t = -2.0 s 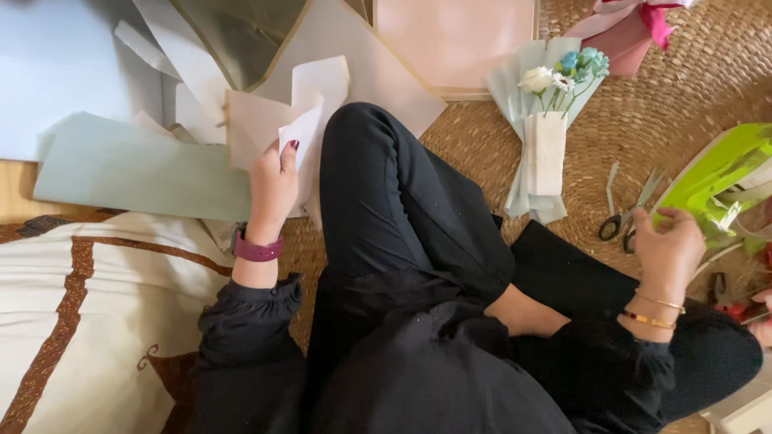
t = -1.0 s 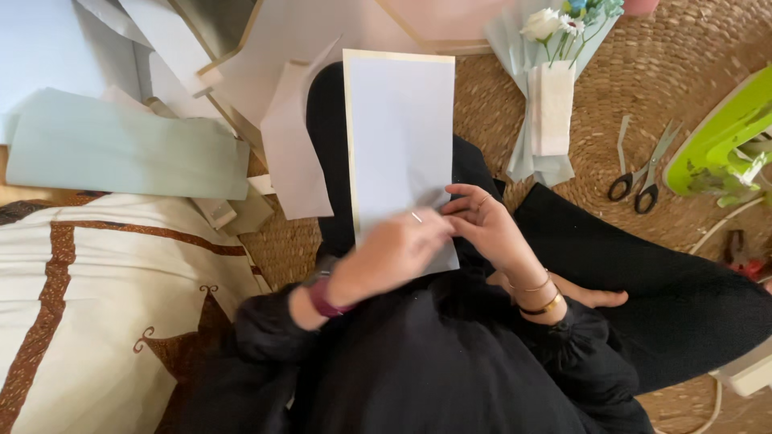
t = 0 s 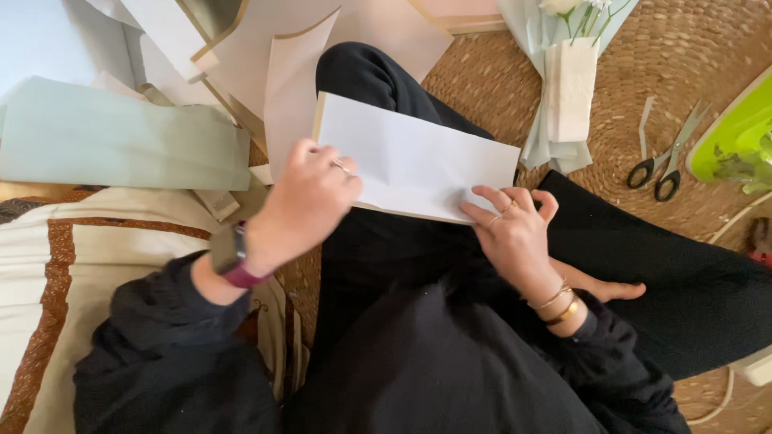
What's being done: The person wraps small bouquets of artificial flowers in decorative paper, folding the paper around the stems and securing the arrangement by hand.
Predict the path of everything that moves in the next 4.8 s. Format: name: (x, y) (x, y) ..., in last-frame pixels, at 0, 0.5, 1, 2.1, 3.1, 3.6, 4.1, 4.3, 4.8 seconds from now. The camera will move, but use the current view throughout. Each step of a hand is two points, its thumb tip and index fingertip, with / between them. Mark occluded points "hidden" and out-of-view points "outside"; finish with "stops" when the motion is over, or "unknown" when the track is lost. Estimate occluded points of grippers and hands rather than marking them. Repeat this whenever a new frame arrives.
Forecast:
pale pink gold-edged wrapping paper strip: (416, 160) (415, 168) (413, 165) (419, 173) (468, 103) (482, 139) (543, 148) (594, 156) (654, 129)
small blue and white bouquet in light blue paper: (569, 54) (569, 54) (569, 54) (569, 54) (569, 54) (569, 54) (569, 54) (569, 54) (550, 48)
left hand: (350, 189)/(349, 198) (334, 182)/(333, 184) (328, 174)/(319, 189) (341, 150)/(327, 163) (464, 120)/(515, 96) (507, 94)/(541, 88) (616, 33)/(645, 58) (690, 57)/(719, 73) (597, 86)/(541, 83)
right hand: (474, 225)/(465, 217) (482, 224)/(484, 218) (481, 231)/(489, 226) (421, 211)/(414, 195) (488, 185)/(494, 146) (486, 229)/(513, 163) (523, 214)/(522, 224) (566, 174)/(564, 192) (649, 133)/(647, 137)

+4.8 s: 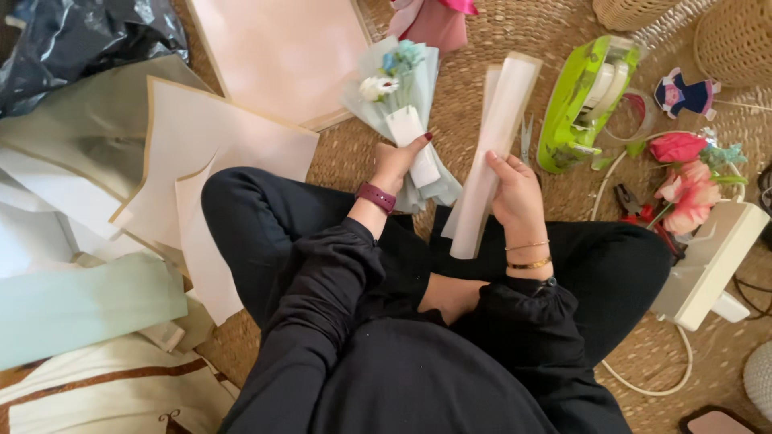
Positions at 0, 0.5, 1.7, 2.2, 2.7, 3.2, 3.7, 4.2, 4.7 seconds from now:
pale pink gold-edged wrapping paper strip: (492, 154) (494, 151) (516, 157) (490, 171) (485, 174) (682, 169) (570, 193) (541, 187) (589, 160)
small blue and white bouquet in light blue paper: (402, 118) (411, 115) (450, 108) (411, 139) (410, 136) (423, 160) (441, 158) (433, 153) (398, 127)
left hand: (438, 137)/(406, 145) (445, 143)/(412, 135) (451, 192)/(432, 141) (452, 215)/(454, 169) (440, 216)/(447, 158) (427, 244)/(444, 190) (462, 236)/(470, 190) (458, 233)/(459, 183) (425, 201)/(406, 148)
right hand: (490, 159)/(492, 162) (495, 155)/(498, 154) (503, 183)/(501, 173) (485, 191)/(497, 165) (476, 207)/(488, 192) (646, 186)/(660, 198) (513, 197)/(518, 197) (496, 192)/(509, 181) (541, 177)/(544, 173)

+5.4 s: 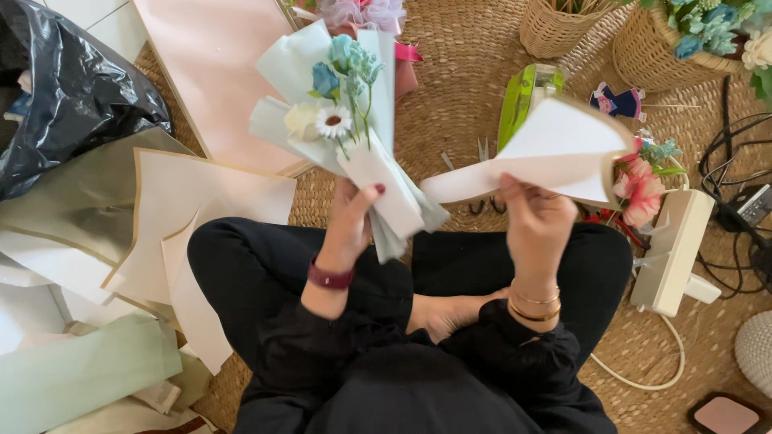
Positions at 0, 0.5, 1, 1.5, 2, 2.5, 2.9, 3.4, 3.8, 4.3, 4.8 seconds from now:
pale pink gold-edged wrapping paper strip: (537, 163) (511, 159) (439, 201) (429, 184) (477, 163) (500, 136) (475, 164) (480, 193) (480, 179) (476, 185) (471, 181)
small blue and white bouquet in light blue paper: (352, 139) (361, 154) (362, 149) (362, 149) (366, 155) (403, 158) (389, 158) (384, 169) (381, 179) stops
left hand: (383, 189)/(367, 164) (373, 178)/(343, 179) (452, 162)/(443, 162) (420, 150)/(409, 157) (401, 189)/(369, 192) (444, 228)/(409, 199) (436, 244)/(393, 185) (421, 250)/(385, 186) (422, 254)/(400, 191) (425, 258)/(386, 190) (431, 257)/(378, 197)
right hand: (506, 183)/(505, 195) (506, 187)/(519, 167) (448, 215)/(461, 160) (426, 218)/(433, 214) (468, 184)/(476, 180) (482, 177)/(479, 180) (433, 201)/(433, 205) (429, 205)/(418, 225) (437, 217)/(426, 233) (438, 222)/(425, 226) (437, 213)/(422, 234)

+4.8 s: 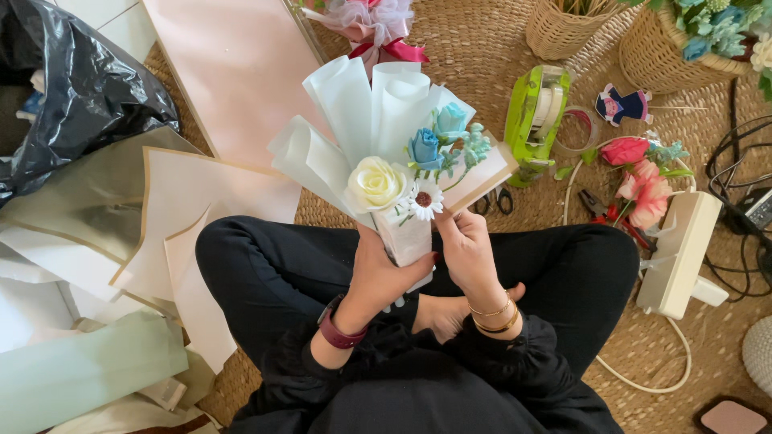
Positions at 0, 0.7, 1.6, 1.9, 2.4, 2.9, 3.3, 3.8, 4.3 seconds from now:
pale pink gold-edged wrapping paper strip: (476, 181) (486, 186) (477, 193) (463, 202) (471, 214) (456, 217) (464, 220) (413, 224) (455, 207)
small blue and white bouquet in light blue paper: (386, 178) (387, 188) (381, 191) (376, 188) (387, 192) (378, 182) (389, 180) (365, 171) (369, 182)
left hand: (436, 255)/(384, 195) (429, 271)/(408, 222) (427, 268)/(414, 223) (428, 263)/(400, 203) (439, 276)/(419, 228) (424, 276)/(394, 213) (434, 275)/(405, 210) (425, 262)/(412, 221) (437, 268)/(414, 213)
right hand: (442, 212)/(427, 233) (443, 211)/(433, 243) (434, 217)/(419, 232) (430, 226)/(415, 230) (435, 230)/(434, 213) (425, 228)/(432, 207) (442, 225)/(437, 242) (414, 248)/(412, 236) (429, 245)/(416, 222)

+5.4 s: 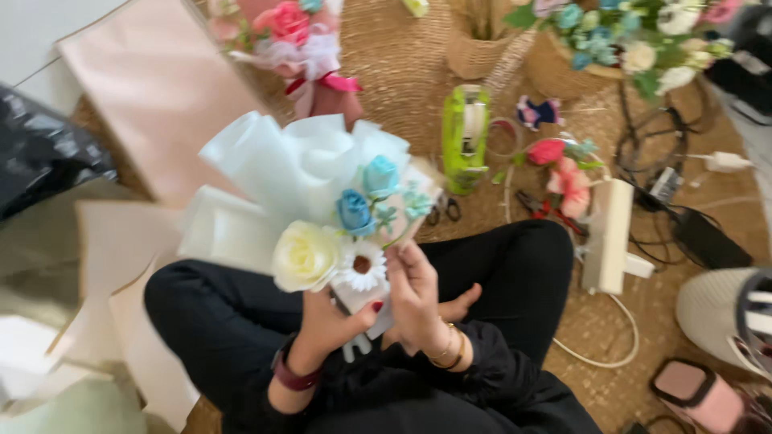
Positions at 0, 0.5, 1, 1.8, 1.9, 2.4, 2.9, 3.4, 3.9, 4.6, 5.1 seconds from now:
pale pink gold-edged wrapping paper strip: (408, 211) (399, 217) (395, 228) (465, 227) (465, 245) (405, 231) (379, 238) (435, 238) (483, 171) (428, 210) (430, 211)
small blue and white bouquet in light blue paper: (332, 229) (324, 220) (323, 225) (299, 221) (313, 218) (332, 212) (317, 227) (307, 218) (343, 227) (317, 216) (325, 226)
left hand: (375, 307)/(360, 270) (379, 302)/(347, 249) (382, 300)/(349, 249) (353, 302)/(341, 252) (355, 300)/(339, 247) (361, 280)/(356, 236) (388, 291)/(367, 247) (363, 261)/(317, 220) (387, 296)/(358, 238) (373, 271)/(326, 221) (387, 278)/(361, 239)
right hand: (394, 262)/(393, 274) (384, 256)/(374, 233) (379, 256)/(364, 258) (465, 227)/(462, 236) (467, 244)/(459, 263) (416, 223)/(411, 209) (396, 237)/(398, 207) (447, 227)/(422, 220) (481, 199)/(481, 200) (405, 251)/(403, 235) (399, 251)/(400, 240)

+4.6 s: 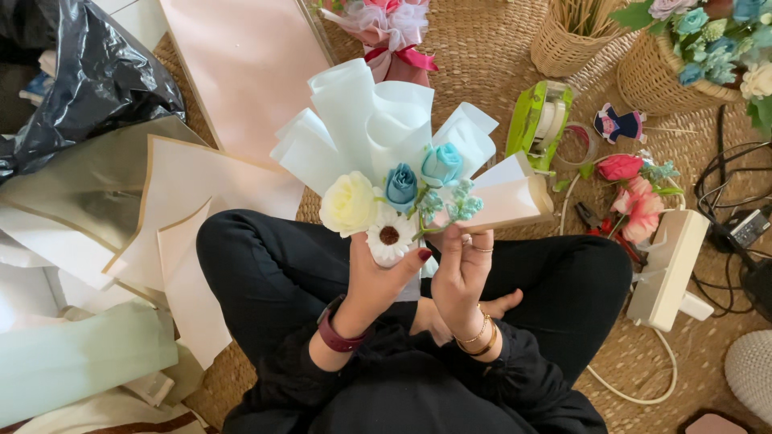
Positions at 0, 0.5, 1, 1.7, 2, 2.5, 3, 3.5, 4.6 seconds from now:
pale pink gold-edged wrapping paper strip: (495, 203) (499, 203) (484, 187) (492, 200) (498, 197) (455, 202) (454, 194) (447, 202) (428, 185)
small blue and white bouquet in light blue paper: (388, 187) (393, 198) (366, 162) (356, 159) (349, 156) (356, 155) stops
left hand: (432, 253)/(392, 194) (446, 263)/(423, 219) (401, 226)/(376, 196) (384, 159)/(354, 168) (371, 162)/(308, 170) (462, 226)/(461, 233) (450, 222)/(450, 225) (434, 199)/(441, 208) (430, 181)/(431, 199)
right hand: (462, 239)/(463, 223) (458, 238)/(461, 228) (482, 206)/(489, 206) (501, 194)/(507, 190) (511, 194)/(513, 191) (456, 200)/(461, 188) (449, 203)/(449, 203) (460, 199)/(466, 200) (422, 192)/(432, 169)

